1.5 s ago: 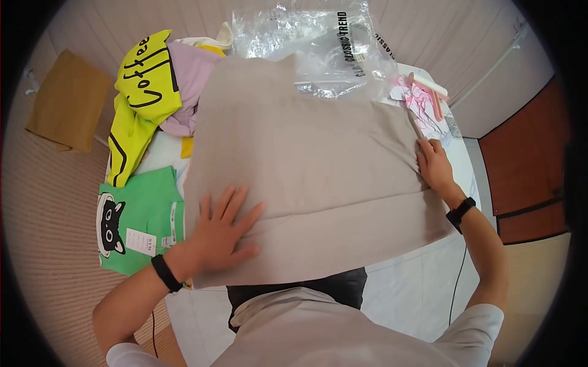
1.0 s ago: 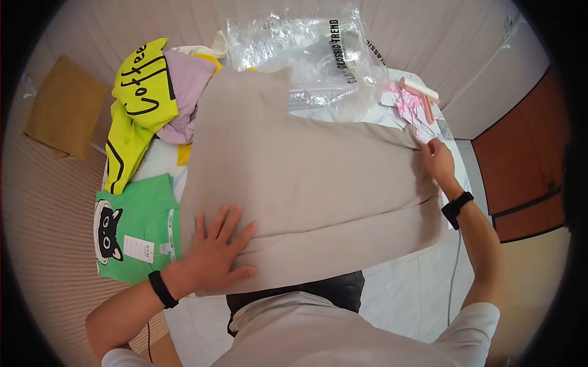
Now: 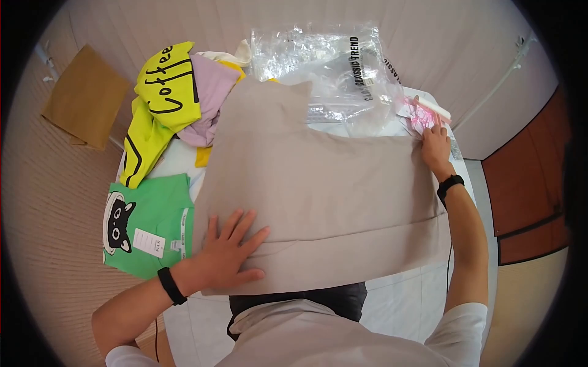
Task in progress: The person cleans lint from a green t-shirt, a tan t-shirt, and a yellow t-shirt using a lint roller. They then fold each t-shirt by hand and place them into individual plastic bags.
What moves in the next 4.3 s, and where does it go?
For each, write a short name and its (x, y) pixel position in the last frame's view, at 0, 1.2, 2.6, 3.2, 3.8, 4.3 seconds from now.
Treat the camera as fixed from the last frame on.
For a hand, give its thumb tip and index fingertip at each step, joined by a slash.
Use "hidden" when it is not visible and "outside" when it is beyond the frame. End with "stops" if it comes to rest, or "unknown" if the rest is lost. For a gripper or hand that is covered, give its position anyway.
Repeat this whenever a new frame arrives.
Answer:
tan t-shirt: (317, 204) (294, 198) (303, 213) stops
left hand: (261, 273)/(264, 230) (234, 89)/(236, 83) (229, 136)/(224, 127) (235, 153)/(220, 128) (227, 180)/(219, 153) (238, 150)/(241, 132)
right hand: (425, 141)/(424, 136) (299, 89)/(299, 85) (301, 146)/(309, 147) (301, 166)/(310, 140) (313, 164)/(308, 148) (321, 142)/(317, 131)

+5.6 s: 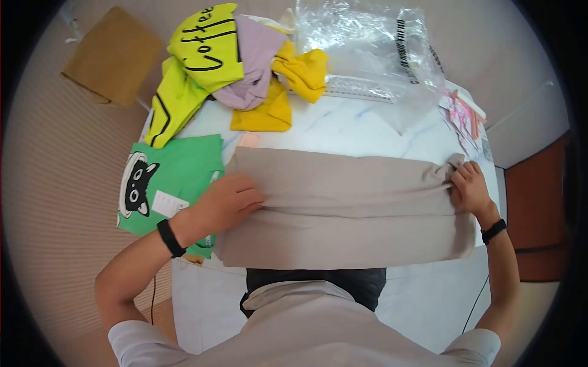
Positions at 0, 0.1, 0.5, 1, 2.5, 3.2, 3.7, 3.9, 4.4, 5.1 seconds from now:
tan t-shirt: (345, 209) (352, 212) (362, 215) (367, 215) (335, 207) (322, 197) (310, 201) (312, 206) stops
left hand: (256, 205)/(259, 200) (255, 206)/(258, 200) (251, 209)/(255, 204) (251, 211)/(255, 205) (295, 207)/(289, 154) (280, 192)/(287, 161) (245, 169)/(244, 165) (241, 180)/(235, 176) (250, 191)/(243, 188) (249, 187)/(241, 192)
right hand: (458, 189)/(458, 184) (468, 191)/(470, 186) (474, 208)/(474, 203) (475, 220)/(473, 215) (351, 192)/(345, 152) (349, 184)/(338, 150) (323, 216)/(309, 188) (297, 198)/(288, 183) (260, 173)/(268, 173) (258, 177)/(264, 176)

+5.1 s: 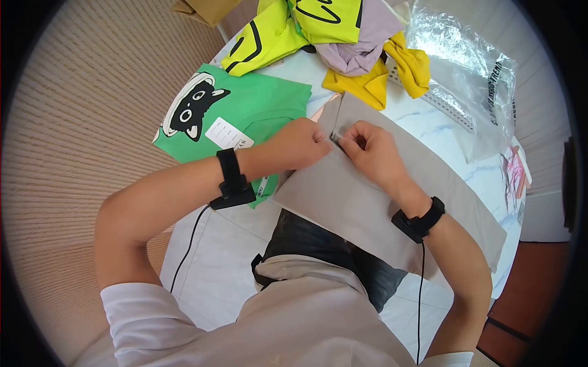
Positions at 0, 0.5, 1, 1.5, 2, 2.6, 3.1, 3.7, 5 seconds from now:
tan t-shirt: (386, 193) (383, 197) (395, 192) (429, 215) (438, 225) (440, 227) (443, 227) (444, 227) (444, 215)
left hand: (329, 150)/(317, 152) (321, 156)/(311, 146) (358, 176)/(375, 142) (347, 181)/(369, 141) (392, 198)/(423, 173) (393, 204)/(419, 174) (394, 224)/(425, 195) (395, 227)/(425, 195) (425, 238)/(448, 202)
right hand: (343, 143)/(348, 145) (340, 152)/(338, 152) (407, 227)/(407, 194) (463, 285)/(472, 264) (499, 260)/(495, 266) (496, 258)/(497, 260) (491, 275)/(488, 283) (490, 278)/(486, 284) (511, 262)/(501, 269)

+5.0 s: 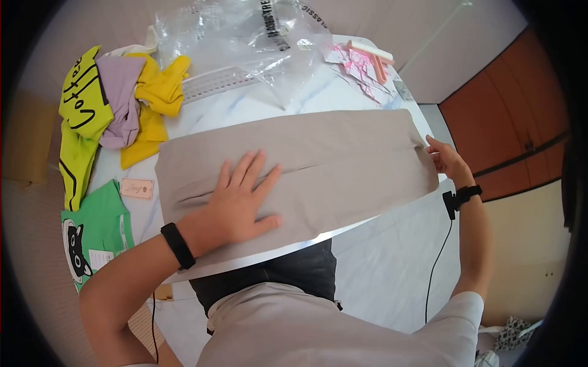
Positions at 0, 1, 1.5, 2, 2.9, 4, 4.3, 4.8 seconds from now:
tan t-shirt: (299, 174) (226, 192) (200, 205) (203, 206) (206, 199) (230, 197) (228, 201) (239, 197)
left hand: (277, 221)/(274, 170) (192, 245)/(192, 215) (169, 228)/(175, 207) (171, 250)/(162, 228) (184, 238)/(159, 205) (214, 285)/(206, 263) (206, 262)/(203, 231) (206, 193)/(186, 146)
right hand: (426, 140)/(423, 154) (269, 111)/(270, 114) (181, 167)/(182, 153) (182, 146)/(181, 137) (272, 208)/(257, 180) (313, 239)/(311, 235) (305, 211)/(302, 200) (282, 150)/(287, 112)

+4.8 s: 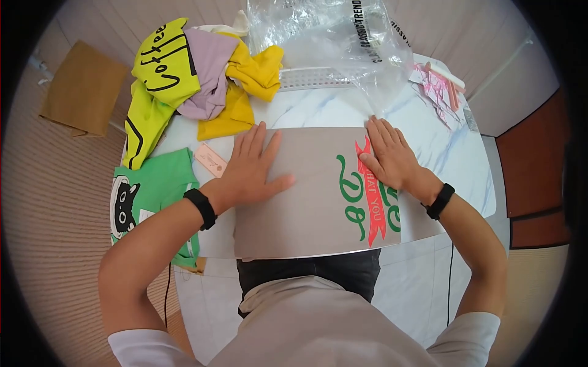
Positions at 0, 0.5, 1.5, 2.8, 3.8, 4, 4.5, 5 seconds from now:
tan t-shirt: (317, 191) (308, 198) (363, 183) (287, 186) (121, 210) (148, 215) (149, 216) (157, 207)
left hand: (287, 181)/(275, 133) (266, 220)/(239, 173) (320, 175)/(317, 165) (237, 165)/(217, 159) (83, 197)/(86, 191) (113, 209)/(111, 206) (115, 209)/(112, 205) (119, 210)/(116, 207)
right hand: (364, 156)/(373, 122) (392, 186)/(402, 165) (441, 95)/(422, 92) (355, 180)/(352, 176) (148, 215)/(141, 196) (168, 233)/(172, 222) (167, 208)/(164, 195) (183, 201)/(192, 184)

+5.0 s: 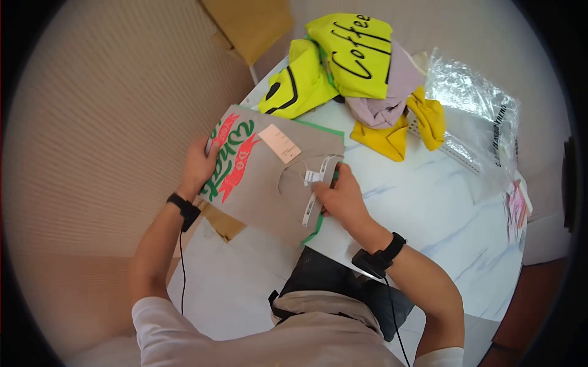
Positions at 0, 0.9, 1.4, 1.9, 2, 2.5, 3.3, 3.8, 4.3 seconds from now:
tan t-shirt: (274, 170) (277, 170) (297, 162) (304, 163) (311, 171) stops
neon yellow Coffee t-shirt: (354, 53) (354, 53) (354, 53) (354, 53) (354, 53) (352, 44) outside (454, 179) (465, 236)
left hand: (218, 144)/(213, 139) (258, 161)/(247, 127) (336, 207)/(346, 158) (340, 206)/(351, 157) (350, 188)/(357, 135) (365, 85)/(361, 57) unknown
right hand: (319, 185)/(329, 173) (429, 225)/(428, 229) (446, 279)/(446, 279) (441, 280)/(446, 278) (442, 279)/(447, 277) (444, 278)/(449, 278) (444, 278)/(449, 278) (462, 279)/(475, 265) (476, 277)/(475, 264)

